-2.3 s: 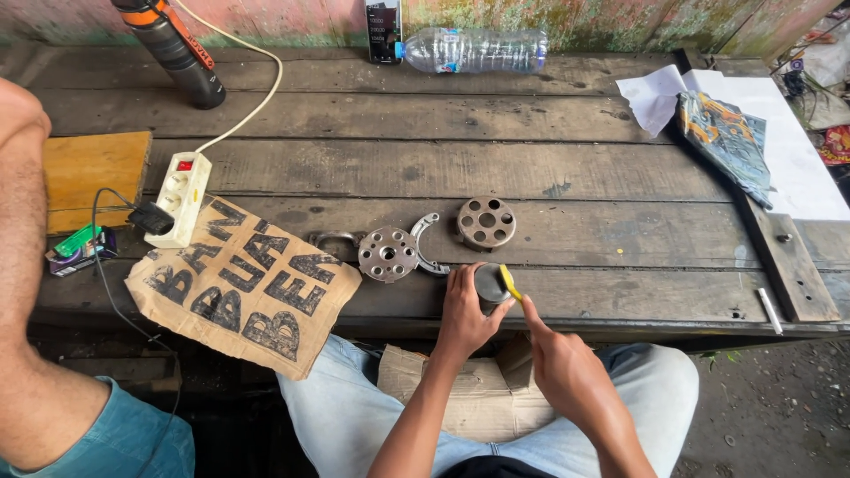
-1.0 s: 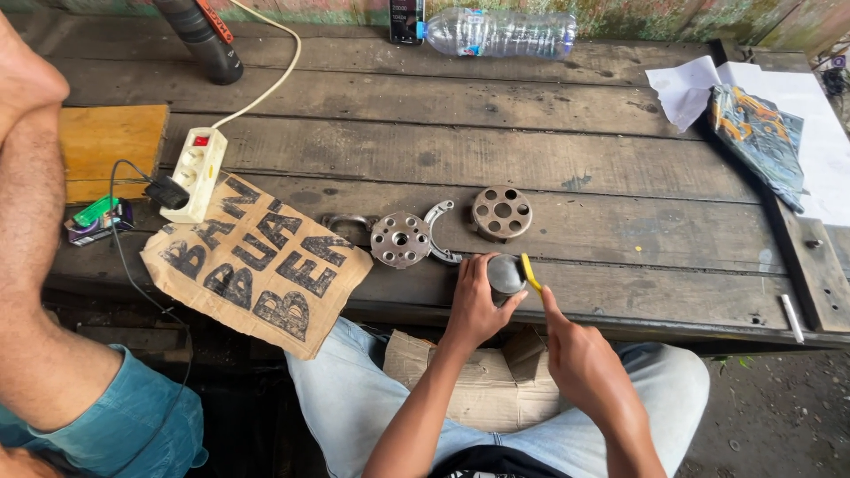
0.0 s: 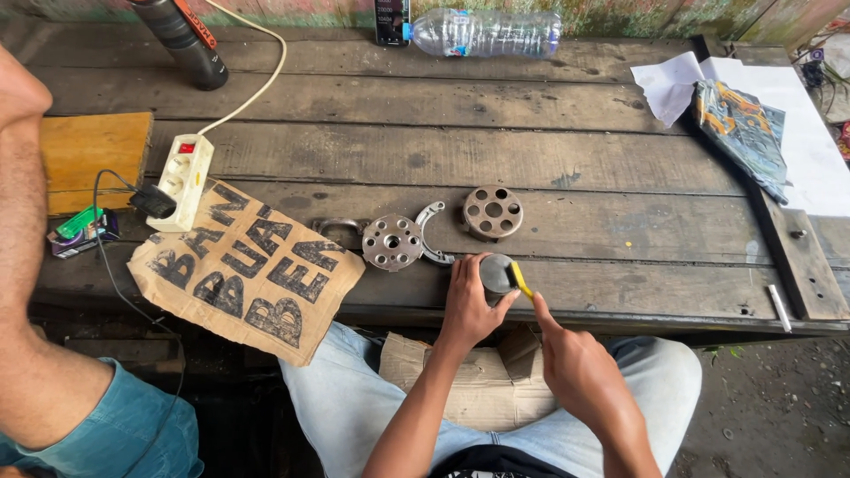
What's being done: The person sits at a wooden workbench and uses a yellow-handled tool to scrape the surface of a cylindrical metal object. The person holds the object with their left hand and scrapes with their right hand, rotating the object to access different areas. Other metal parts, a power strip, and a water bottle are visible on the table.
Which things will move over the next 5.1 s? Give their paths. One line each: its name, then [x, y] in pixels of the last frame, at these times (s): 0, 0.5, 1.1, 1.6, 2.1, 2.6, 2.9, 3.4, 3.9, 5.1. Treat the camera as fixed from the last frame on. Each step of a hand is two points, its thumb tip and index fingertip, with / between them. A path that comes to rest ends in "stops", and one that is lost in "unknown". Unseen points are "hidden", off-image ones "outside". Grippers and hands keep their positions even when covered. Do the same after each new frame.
right hand: [551, 343]/[538, 297] [544, 330]/[535, 284] [555, 345]/[540, 296] [546, 334]/[535, 285] [555, 342]/[542, 296] [544, 330]/[532, 283] [541, 323]/[528, 279] [552, 348]/[538, 299] [545, 327]/[533, 282] [555, 348]/[537, 299]

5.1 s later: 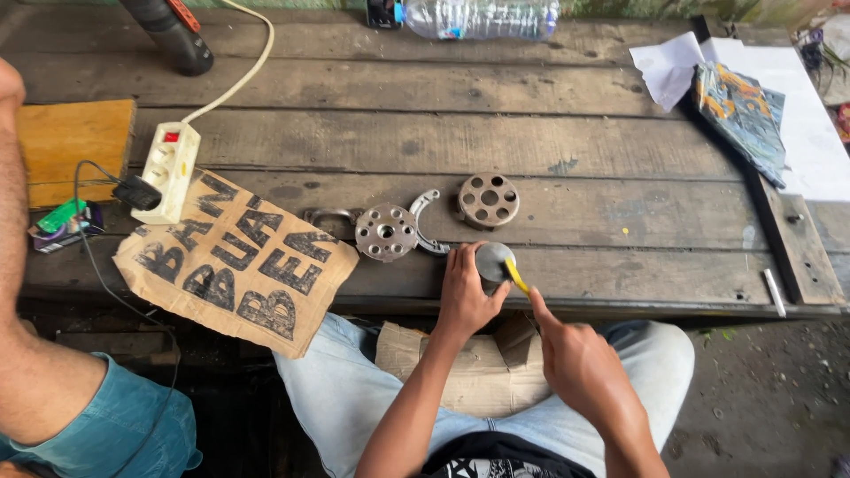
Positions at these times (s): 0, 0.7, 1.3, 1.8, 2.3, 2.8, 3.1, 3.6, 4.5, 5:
yellow-handled brush: [521, 283] [503, 279] [503, 292] [509, 273] [519, 267] [522, 276] [518, 279] [515, 259] [524, 279] [515, 260]
right hand: [552, 339]/[533, 289] [549, 340]/[513, 282] [555, 358]/[519, 301] [544, 324]/[523, 278] [540, 321]/[530, 274] [544, 329]/[534, 285] [547, 333]/[530, 287] [541, 305]/[526, 264] [553, 339]/[538, 291] [539, 314]/[524, 269]

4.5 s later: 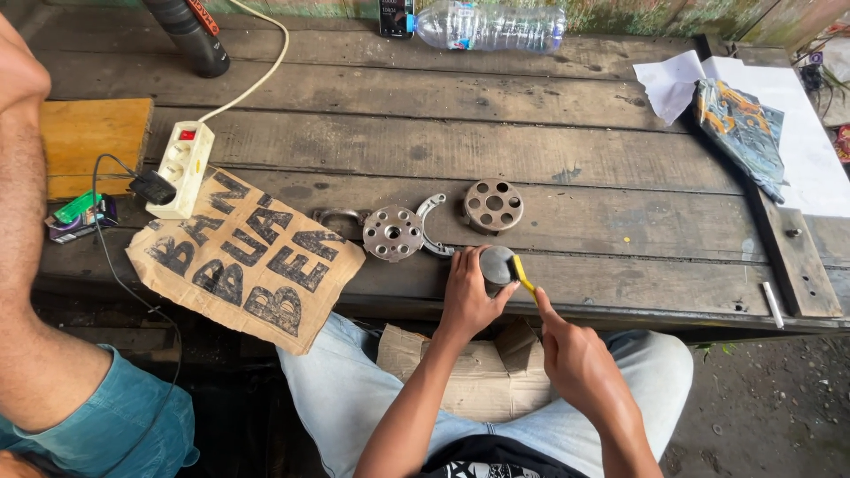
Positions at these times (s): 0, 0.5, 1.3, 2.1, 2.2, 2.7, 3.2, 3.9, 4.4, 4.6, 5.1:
yellow-handled brush: [526, 281] [518, 263] [520, 273] [531, 286] [525, 266] [520, 276] [522, 279] [521, 279] [517, 272] [521, 276] [519, 261]
right hand: [554, 340]/[540, 293] [540, 316]/[527, 272] [543, 326]/[531, 282] [558, 344]/[543, 301] [550, 319]/[536, 275] [543, 329]/[531, 283] [544, 332]/[532, 285] [543, 336]/[530, 291] [539, 326]/[525, 279] [546, 330]/[534, 286] [541, 312]/[529, 268]

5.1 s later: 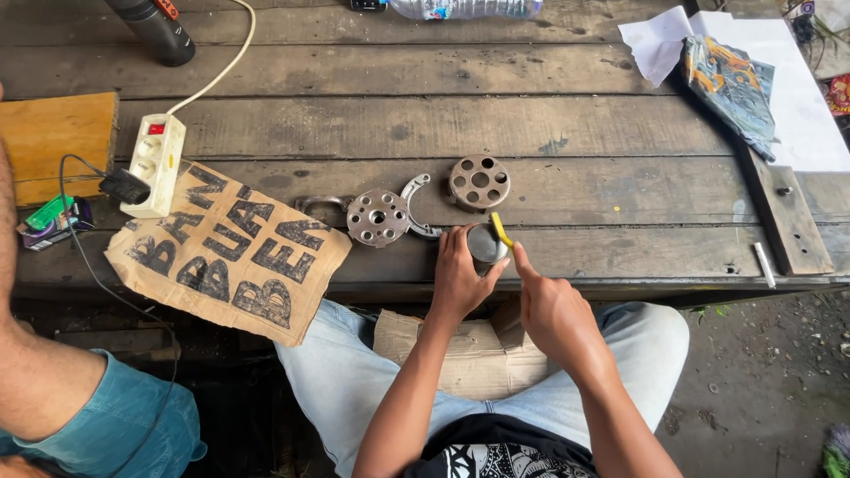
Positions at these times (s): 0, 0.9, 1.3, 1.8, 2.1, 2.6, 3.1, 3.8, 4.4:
yellow-handled brush: [506, 239] [514, 261] [515, 255] [498, 239] [491, 236] [495, 269] [492, 264] [494, 260] [513, 257]
right hand: [531, 289]/[517, 246] [546, 311]/[528, 268] [542, 307]/[527, 266] [527, 296]/[507, 250] [517, 286]/[497, 243] [540, 330]/[507, 277] [532, 316]/[497, 266] [542, 310]/[505, 273] [557, 312]/[528, 267]

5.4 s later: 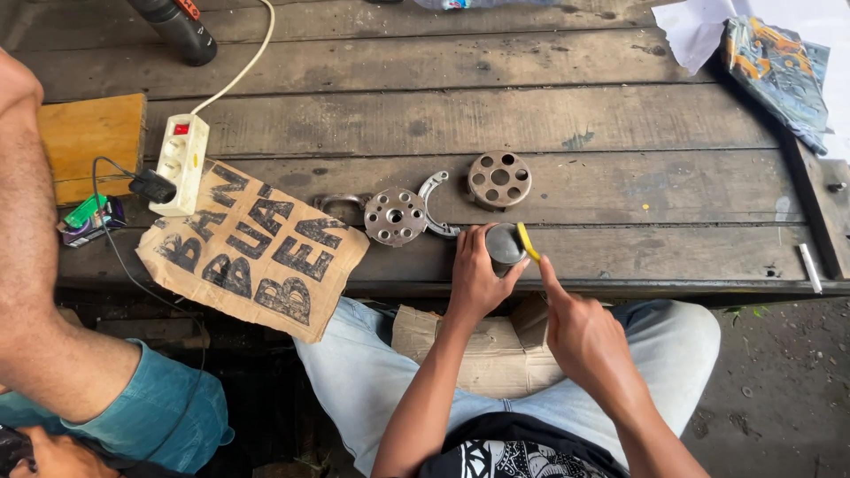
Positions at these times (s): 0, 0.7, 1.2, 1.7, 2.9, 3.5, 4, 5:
right hand: [556, 308]/[542, 258] [551, 325]/[537, 273] [551, 306]/[538, 259] [551, 317]/[537, 268] [552, 302]/[542, 256] [563, 325]/[546, 276] [547, 299]/[530, 252] [551, 305]/[539, 259]

